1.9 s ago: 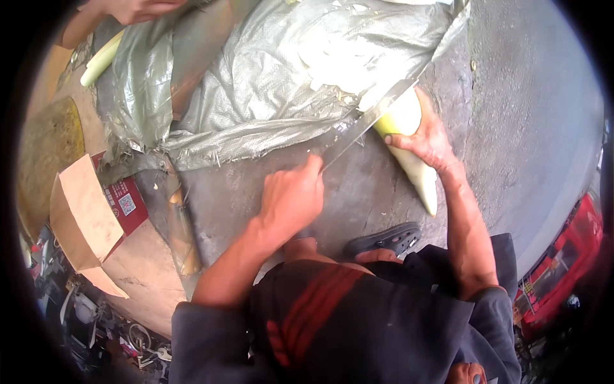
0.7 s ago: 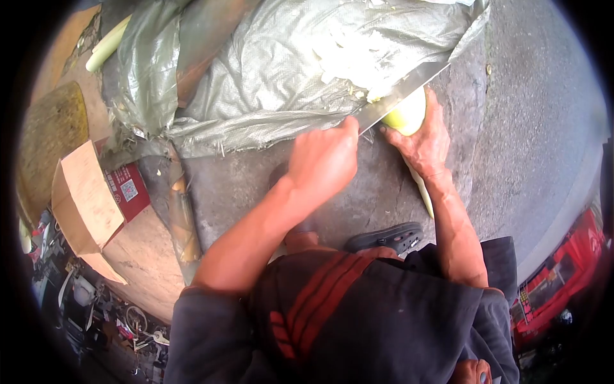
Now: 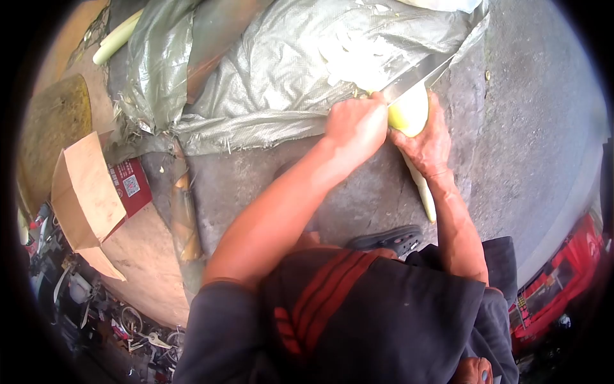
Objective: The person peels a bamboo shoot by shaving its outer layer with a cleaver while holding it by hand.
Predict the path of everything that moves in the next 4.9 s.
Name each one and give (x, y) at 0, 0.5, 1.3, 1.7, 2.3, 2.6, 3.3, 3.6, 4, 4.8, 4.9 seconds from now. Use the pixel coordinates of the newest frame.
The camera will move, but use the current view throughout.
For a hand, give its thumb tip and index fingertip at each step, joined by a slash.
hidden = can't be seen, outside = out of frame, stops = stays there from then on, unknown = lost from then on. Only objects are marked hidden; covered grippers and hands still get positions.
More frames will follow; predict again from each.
steel cleaver: (413, 77) (382, 79) (374, 127) (397, 100) (418, 75) (396, 56) (375, 135) (370, 136) (389, 101) (380, 83) (382, 107)
left hand: (368, 116)/(368, 107) (347, 112)/(345, 103) (326, 178)/(323, 172) (348, 146)/(348, 138) (377, 117)/(373, 106) (357, 85)/(358, 79) (322, 181)/(319, 175) (318, 186)/(316, 179) (343, 149)/(340, 142) (346, 124)/(343, 114) (340, 149)/(337, 139)
right hand: (392, 130)/(428, 90) (400, 127)/(445, 95) (390, 132)/(428, 91) (393, 130)/(427, 88) (395, 130)/(426, 88) (405, 126)/(448, 93) (392, 132)/(428, 89) (390, 133)/(424, 91) (391, 132)/(425, 90) (397, 132)/(435, 93) (399, 131)/(433, 91)

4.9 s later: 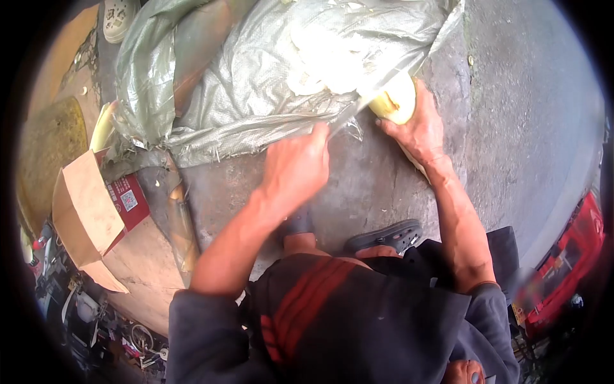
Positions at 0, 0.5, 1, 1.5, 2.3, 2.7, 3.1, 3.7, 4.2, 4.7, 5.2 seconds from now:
steel cleaver: (361, 102) (352, 128) (346, 135) (365, 98) (372, 59) (348, 113) (350, 120) (361, 119) (358, 102) (371, 112) (393, 78)
large peeled bamboo shoot: (396, 108) (393, 116) (392, 115) (391, 114) (393, 109) (406, 123) (407, 150) (403, 140) (400, 123) stops
left hand: (323, 147)/(319, 138) (309, 180)/(305, 175) (303, 185)/(299, 179) (330, 151)/(326, 145) (340, 99)/(332, 95) (314, 167)/(308, 160) (311, 175)/(306, 168) (306, 172)/(302, 167) (307, 154)/(307, 147) (310, 166)/(308, 156) (343, 118)/(343, 112)

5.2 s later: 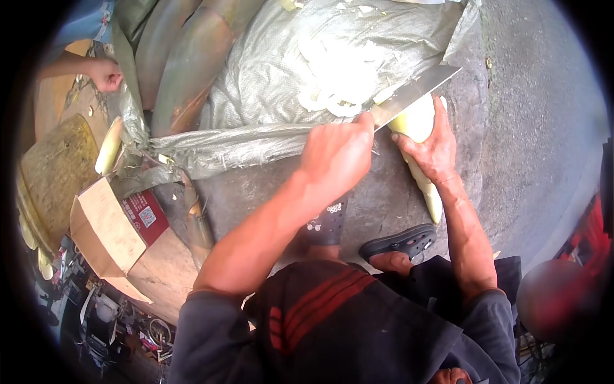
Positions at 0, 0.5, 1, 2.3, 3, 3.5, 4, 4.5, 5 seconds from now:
steel cleaver: (409, 94) (409, 73) (380, 122) (393, 85) (384, 128) (412, 89) (400, 77) (379, 143) (382, 136)
left hand: (357, 138)/(357, 132) (366, 105)/(364, 100) (331, 176)/(328, 171) (346, 127)/(344, 121) (334, 179)/(332, 173) (364, 134)/(364, 128) (366, 114)/(362, 107) (325, 194)/(323, 188) (330, 193)/(329, 184)
right hand: (398, 137)/(434, 96) (401, 136)/(437, 91) (399, 142)/(428, 91) (402, 135)/(440, 92) (399, 135)/(432, 94) (399, 135)/(432, 96) (412, 137)/(424, 95) (402, 133)/(439, 91) (400, 137)/(430, 92)

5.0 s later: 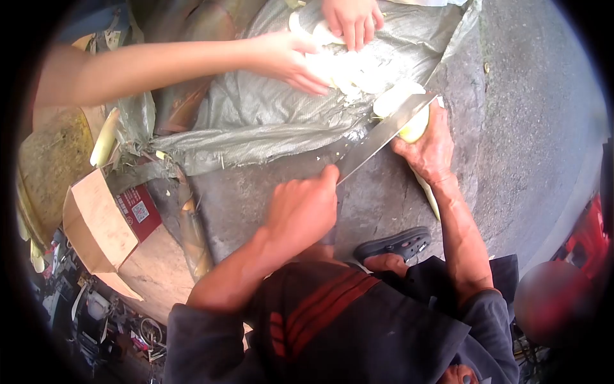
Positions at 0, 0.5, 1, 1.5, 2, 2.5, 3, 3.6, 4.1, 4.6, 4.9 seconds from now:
steel cleaver: (380, 134) (408, 99) (414, 82) (386, 124) (377, 145) (394, 117) (412, 87) (409, 67) (377, 128) (369, 147) (374, 141)
large peeled bamboo shoot: (411, 129) (411, 127) (411, 128) (422, 134) (411, 127) (411, 126) (411, 124) (414, 120) (412, 129) stops
left hand: (327, 190)/(326, 181) (359, 148)/(358, 140) (372, 123)/(371, 115) (333, 175)/(329, 168) (328, 196)/(326, 191) (349, 169)/(347, 162) (371, 134)/(369, 127) (363, 108)/(366, 102) (330, 177)/(326, 168) (320, 199)/(317, 193) (325, 195)/(322, 188)
right hand: (397, 137)/(429, 93) (396, 137)/(430, 93) (395, 138)/(429, 93) (410, 134)/(438, 91) (394, 138)/(427, 93) (393, 136)/(425, 91) (395, 136)/(428, 93) (403, 132)/(437, 91) (400, 144)/(430, 94) (396, 141)/(428, 97) (395, 141)/(427, 96)

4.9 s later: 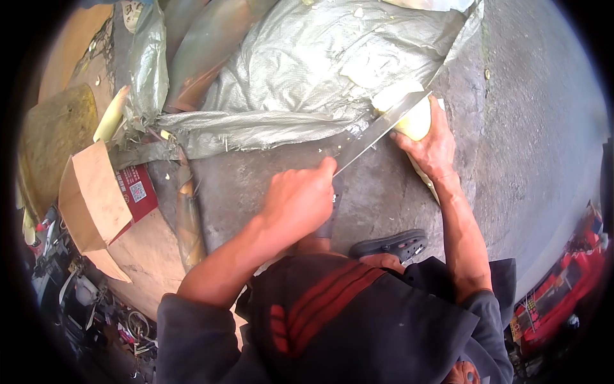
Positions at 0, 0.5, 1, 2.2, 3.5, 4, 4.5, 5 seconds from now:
steel cleaver: (376, 131) (405, 94) (421, 75) (371, 140) (416, 75) (382, 117) (364, 146) (381, 126)
left hand: (325, 181)/(323, 174) (358, 138)/(357, 131) (380, 112)/(380, 102) (322, 191)/(318, 184) (374, 109)/(373, 103) (330, 165)/(328, 158) (313, 195)/(311, 188) (332, 177)/(329, 169)
right hand: (397, 136)/(429, 94) (397, 136)/(430, 94) (400, 133)/(431, 96) (394, 136)/(431, 97) (397, 136)/(430, 96) (410, 129)/(440, 87) (388, 139)/(421, 95) (387, 141)/(421, 97)

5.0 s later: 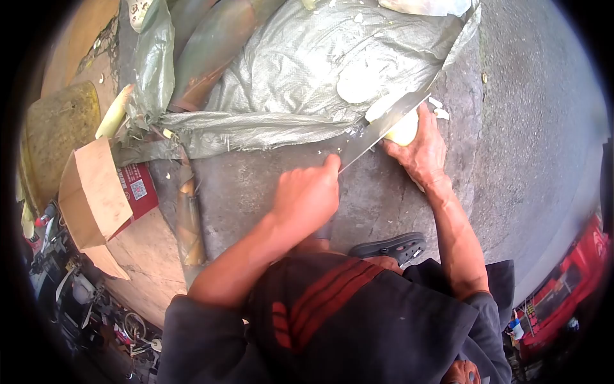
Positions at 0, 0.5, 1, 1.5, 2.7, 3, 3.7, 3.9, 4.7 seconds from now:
steel cleaver: (380, 128) (402, 93) (355, 54) (368, 125) (384, 91) (378, 119) (394, 108) (400, 98) (399, 78)
large peeled bamboo shoot: (400, 129) (401, 128) (404, 126) (401, 122) (403, 114) (416, 113) stops
left hand: (331, 177)/(329, 170) (355, 133)/(353, 127) (327, 84)/(328, 75) (316, 167)/(315, 162) (344, 126)/(345, 120) (330, 165)/(327, 158) (346, 160)/(344, 153) (354, 145)/(353, 139) (357, 116)/(355, 109)
right hand: (385, 143)/(419, 100) (387, 141)/(421, 97) (394, 132)/(421, 90) (386, 134)/(424, 93) (389, 131)/(422, 89) (400, 124)/(436, 83) (399, 124)/(434, 85) (398, 124)/(434, 85) (404, 121)/(438, 82)

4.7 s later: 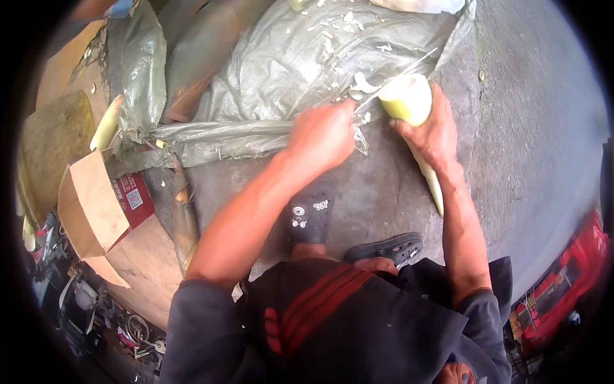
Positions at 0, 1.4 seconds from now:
steel cleaver: (391, 81) (365, 131)
large peeled bamboo shoot: (411, 113) (398, 121)
left hand: (348, 122)/(346, 114) (322, 184)/(319, 179)
right hand: (397, 124)/(432, 82) (387, 136)/(413, 91)

